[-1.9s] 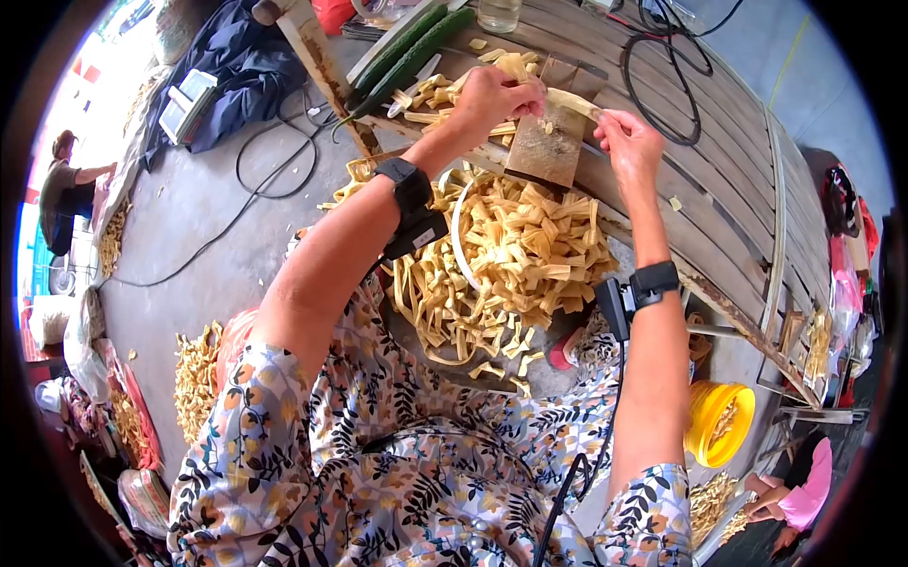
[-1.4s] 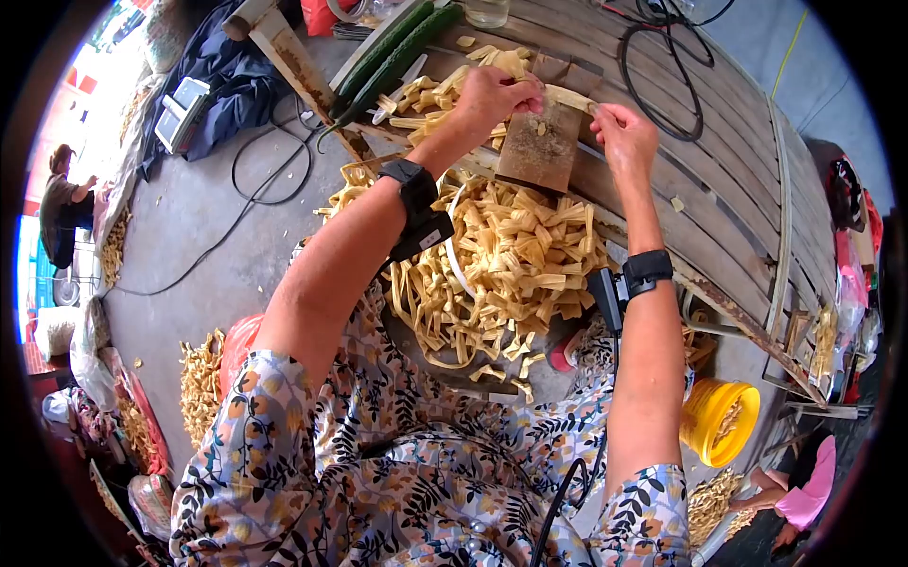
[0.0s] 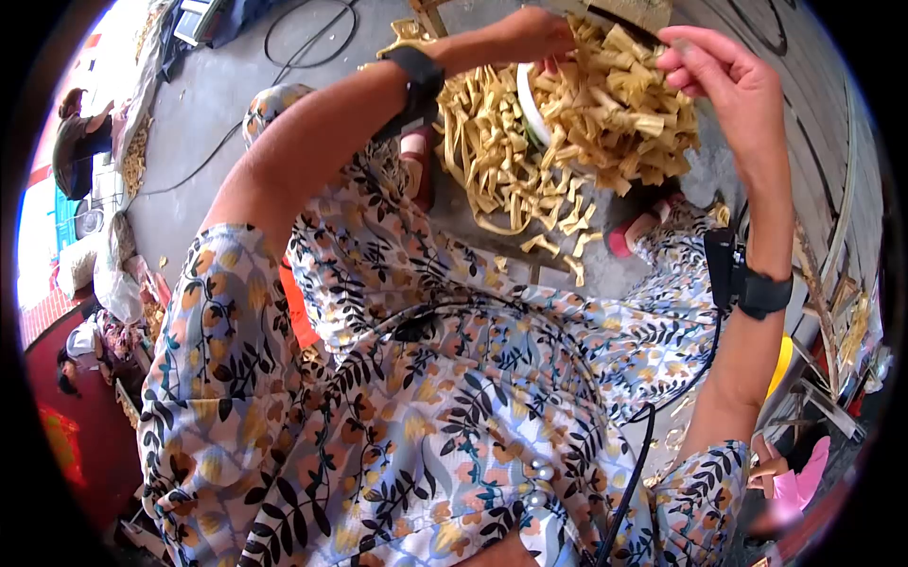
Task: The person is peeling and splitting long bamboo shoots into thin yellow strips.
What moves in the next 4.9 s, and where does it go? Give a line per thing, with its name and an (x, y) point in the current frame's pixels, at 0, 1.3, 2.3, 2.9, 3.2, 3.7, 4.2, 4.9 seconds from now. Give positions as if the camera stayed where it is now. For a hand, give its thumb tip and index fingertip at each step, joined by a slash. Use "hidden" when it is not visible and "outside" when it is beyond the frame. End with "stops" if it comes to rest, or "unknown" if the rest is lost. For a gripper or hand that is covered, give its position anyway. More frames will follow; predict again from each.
long pale yellow strip: (575, 43) (543, 97) (574, 144) (585, 120) (589, 103) (677, 58) (652, 65) (634, 35)
left hand: (569, 44)/(563, 51) (509, 47)/(513, 55) (565, 159)/(562, 151) (553, 99)/(556, 97) (552, 100)/(558, 91) (647, 53)/(648, 49) (601, 58)/(591, 41) (631, 28)/(658, 64)
right hand: (681, 50)/(657, 36) (540, 140)/(539, 111) (588, 168)/(585, 167) (606, 154)/(602, 133) (621, 112)/(611, 84) (732, 93)/(719, 63) (698, 74)/(698, 73) (614, 44)/(607, 17)

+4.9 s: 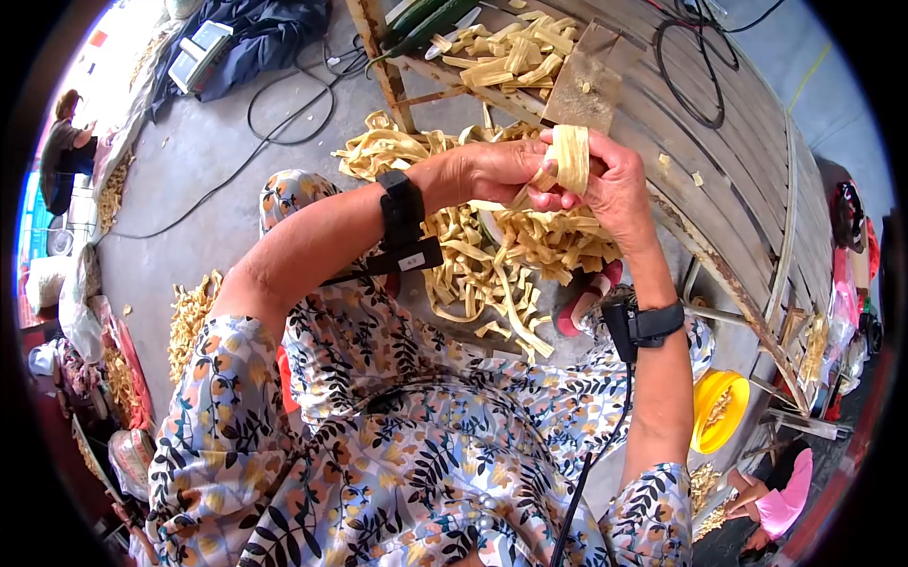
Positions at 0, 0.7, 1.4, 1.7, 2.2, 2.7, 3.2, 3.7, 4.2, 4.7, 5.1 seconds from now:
long pale yellow strip: (569, 156) (580, 142) (585, 138) (576, 151) (606, 135) (604, 140) (600, 138) (600, 121) (620, 77) (616, 61) (608, 54)
left hand: (566, 153)/(588, 175) (589, 150)/(573, 133) (582, 132)/(587, 130) (573, 143)/(572, 141) (589, 136)/(586, 141) (578, 141)/(575, 164) (571, 141)/(569, 162) (576, 107)/(565, 131) (584, 67)/(581, 76) (582, 48)/(574, 49) (574, 40)/(565, 40)
right hand: (552, 167)/(549, 141) (573, 154)/(575, 145) (588, 149)/(588, 146) (575, 158)/(578, 157) (629, 132)/(626, 126) (635, 132)/(629, 128) (604, 135)/(600, 133) (641, 106)/(622, 125) (672, 77)/(655, 92) (668, 67)/(652, 80) (662, 66)/(645, 81)

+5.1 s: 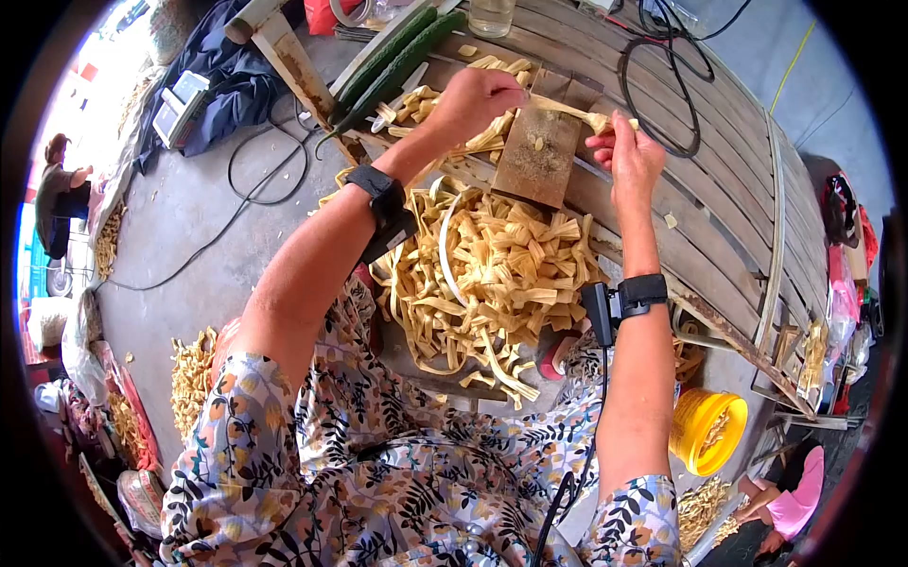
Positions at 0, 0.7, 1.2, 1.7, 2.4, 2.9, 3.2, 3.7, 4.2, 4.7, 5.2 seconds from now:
long pale yellow strip: (560, 108) (546, 108) (551, 159) (552, 207) (555, 225) (558, 204) (547, 185) (567, 194) (557, 183) (559, 111) (554, 155)
left hand: (523, 98)/(516, 97) (527, 101)/(520, 100) (533, 157)/(537, 157) (511, 195)/(513, 187) (559, 236)/(567, 269) (552, 182)/(551, 193) (550, 187)/(538, 190) (543, 199)/(547, 218) (538, 182)/(537, 202) (534, 107)/(530, 111) (534, 156)/(534, 158)
right hand: (620, 112)/(603, 130) (602, 125)/(594, 145) (600, 169)/(596, 168) (576, 208)/(572, 211) (537, 230)/(536, 197) (546, 201)/(541, 202) (553, 202)/(547, 200) (587, 184)/(576, 185) (577, 179)/(576, 178) (593, 115)/(592, 122) (598, 179)/(598, 172)

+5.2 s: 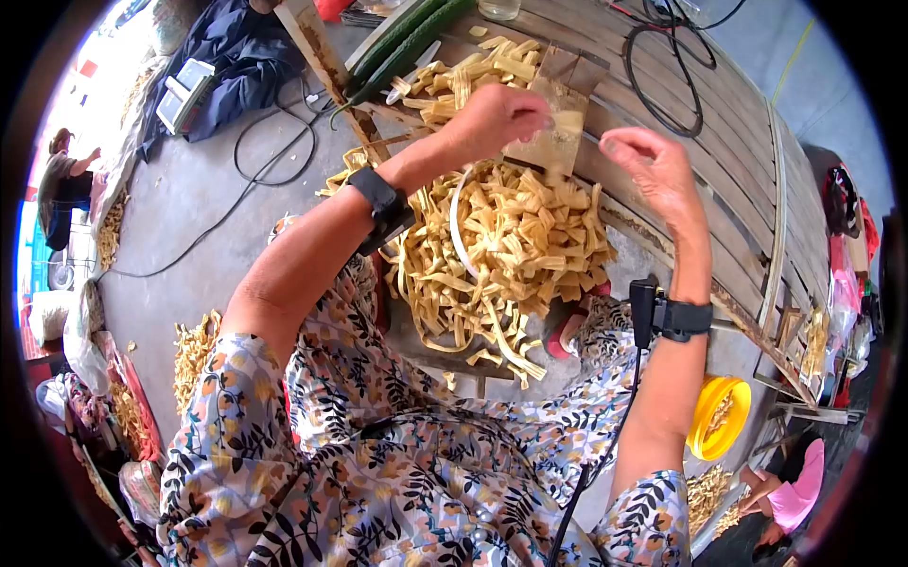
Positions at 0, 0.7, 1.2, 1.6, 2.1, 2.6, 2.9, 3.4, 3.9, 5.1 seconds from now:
long pale yellow strip: (563, 123) (558, 195) (562, 178) (565, 161) (555, 165) (589, 154) (569, 160) (561, 133) (561, 80) (559, 193)
left hand: (544, 123)/(544, 127) (522, 150)/(540, 144) (560, 180)/(574, 201) (549, 146)/(556, 152) (564, 176)/(548, 157) (562, 160)/(565, 178) (547, 162)/(549, 184) (532, 137)/(532, 145) (531, 74)/(525, 74) (526, 147)/(535, 149)
right hand: (606, 144)/(606, 139) (554, 214)/(545, 207) (545, 181)/(546, 165) (573, 166)/(583, 154) (550, 175)/(551, 170) (632, 138)/(629, 140) (577, 161)/(572, 156) (600, 126)/(597, 128) (597, 83)/(595, 94) (542, 226)/(528, 218)

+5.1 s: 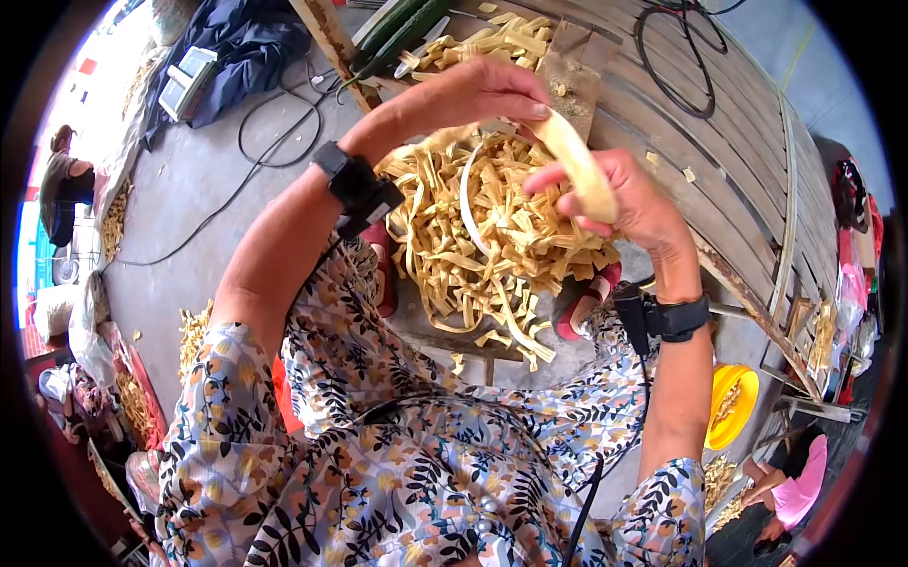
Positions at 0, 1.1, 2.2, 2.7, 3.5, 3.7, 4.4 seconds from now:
long pale yellow strip: (576, 162) (563, 127) (570, 123) (573, 53) (547, 46) (567, 73) (573, 143)
short knotted yellow piece: hidden hidden hidden hidden (619, 79) (613, 132) hidden
left hand: (540, 114)/(549, 118) (570, 131)/(559, 123) (549, 123)/(549, 136) (539, 48)/(536, 53) (531, 50)/(528, 53) (545, 79)/(544, 80) (539, 122)/(549, 114)
right hand: (559, 194)/(544, 186) (563, 146)/(564, 137) (597, 112)/(593, 111) (611, 56)/(608, 63) (610, 77)/(607, 89) (619, 108)/(620, 112) (601, 169)/(595, 166)

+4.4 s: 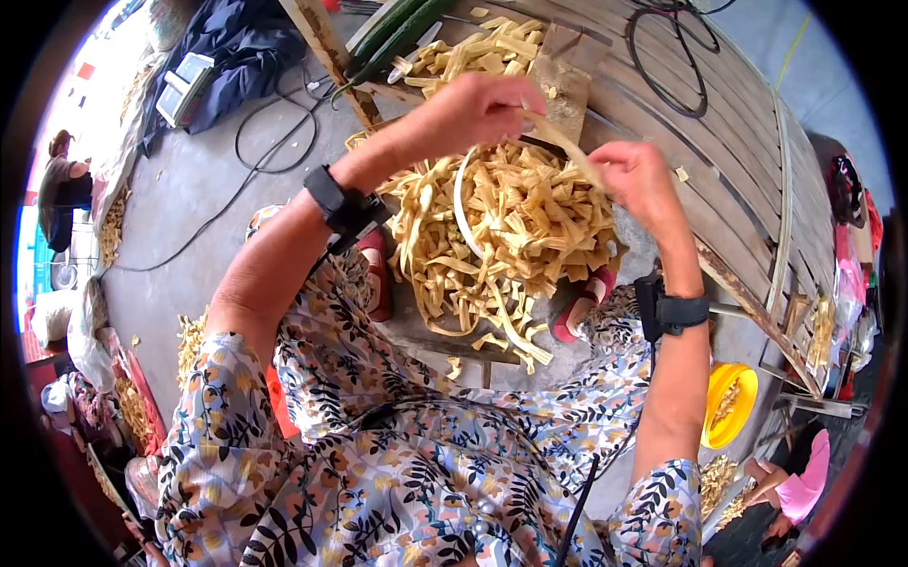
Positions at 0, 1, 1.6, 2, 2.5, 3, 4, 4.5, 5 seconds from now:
long pale yellow strip: (563, 145) (579, 136) (543, 129) (581, 127) (563, 133) (563, 98) (547, 51) (571, 132) (558, 114)
left hand: (529, 124)/(538, 116) (561, 132)/(570, 142) (541, 125)/(543, 120) (554, 128)/(558, 148) (546, 125)/(547, 152) (529, 94)/(525, 113) (535, 56)/(535, 61) (568, 141)/(570, 133) (529, 110)/(539, 112)
right hand: (592, 169)/(586, 167) (560, 139)/(570, 113) (558, 135)/(556, 132) (627, 109)/(622, 101) (580, 124)/(576, 120) (612, 88)/(591, 98) (606, 79)/(599, 89) (588, 126)/(582, 117) (607, 126)/(599, 104)

